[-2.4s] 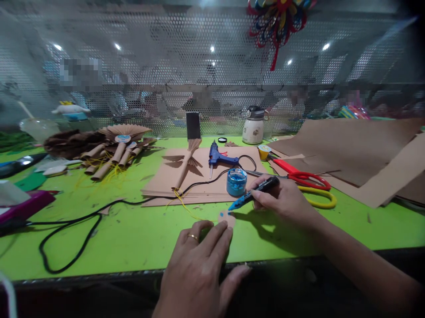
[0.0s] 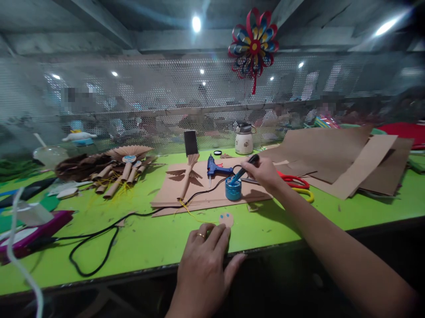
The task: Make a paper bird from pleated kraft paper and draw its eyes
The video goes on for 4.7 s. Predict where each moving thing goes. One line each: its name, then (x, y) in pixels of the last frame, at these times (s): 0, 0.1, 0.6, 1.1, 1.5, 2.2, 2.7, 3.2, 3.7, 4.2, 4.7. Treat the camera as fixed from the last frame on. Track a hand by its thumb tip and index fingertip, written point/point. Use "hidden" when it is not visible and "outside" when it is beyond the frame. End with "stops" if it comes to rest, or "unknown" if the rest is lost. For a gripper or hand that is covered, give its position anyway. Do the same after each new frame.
black marker with blue painted tip: (244, 169) (249, 164) (254, 190) (248, 201) (246, 203) (245, 203) (245, 204) (245, 204) (246, 204) stops
left hand: (240, 252)/(233, 227) (239, 254)/(233, 228) (236, 258)/(233, 228) (238, 259)/(233, 229) stops
right hand: (242, 163)/(245, 168) (248, 157)/(251, 163) (258, 183)/(256, 186) (244, 199)/(247, 200) (243, 201)/(246, 203) (242, 202)/(244, 203) (242, 202)/(244, 203) (241, 202)/(243, 203) (242, 201)/(245, 203) (243, 199)/(246, 203) (245, 199)/(248, 203)

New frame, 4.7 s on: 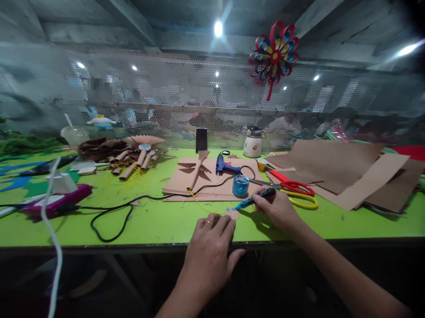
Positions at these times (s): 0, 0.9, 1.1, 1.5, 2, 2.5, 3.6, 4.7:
black marker with blue painted tip: (255, 199) (256, 198) (252, 200) (251, 200) (256, 198) (257, 172) (263, 164) (251, 198)
right hand: (252, 195)/(254, 199) (252, 193)/(255, 198) (249, 197)/(251, 199) (249, 198)/(251, 200) (253, 193)/(256, 197) (256, 167)/(258, 175) (261, 160)/(264, 166) (248, 193)/(250, 197)

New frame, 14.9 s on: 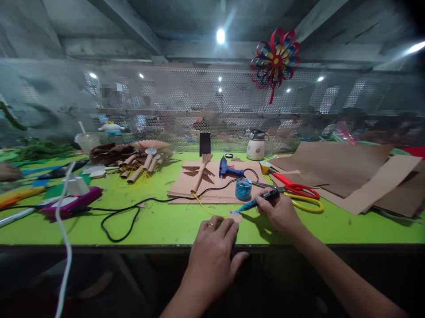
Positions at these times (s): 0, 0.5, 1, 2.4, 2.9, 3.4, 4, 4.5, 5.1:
black marker with blue painted tip: (258, 201) (255, 202) (254, 203) (254, 203) (259, 199) (261, 199) (261, 167) (252, 172) (265, 162)
right hand: (256, 197)/(258, 201) (251, 200)/(252, 203) (251, 201)/(252, 204) (250, 200)/(251, 203) (256, 195)/(258, 198) (258, 192)/(260, 197) (259, 162)/(260, 168) (246, 173)/(248, 179) (262, 157)/(264, 162)

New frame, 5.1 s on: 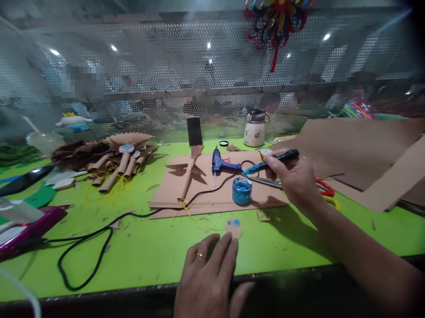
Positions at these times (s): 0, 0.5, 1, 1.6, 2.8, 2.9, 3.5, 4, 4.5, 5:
black marker with blue painted tip: (270, 163) (255, 197) (252, 207) (253, 211) (251, 210) (252, 210) (253, 209) stops
right hand: (266, 156)/(268, 161) (247, 196)/(251, 201) (246, 206)/(249, 210) (246, 211)/(249, 214) (245, 209)/(247, 213) (246, 209)/(248, 213) (247, 208)/(250, 212) (248, 209)/(250, 212) stops

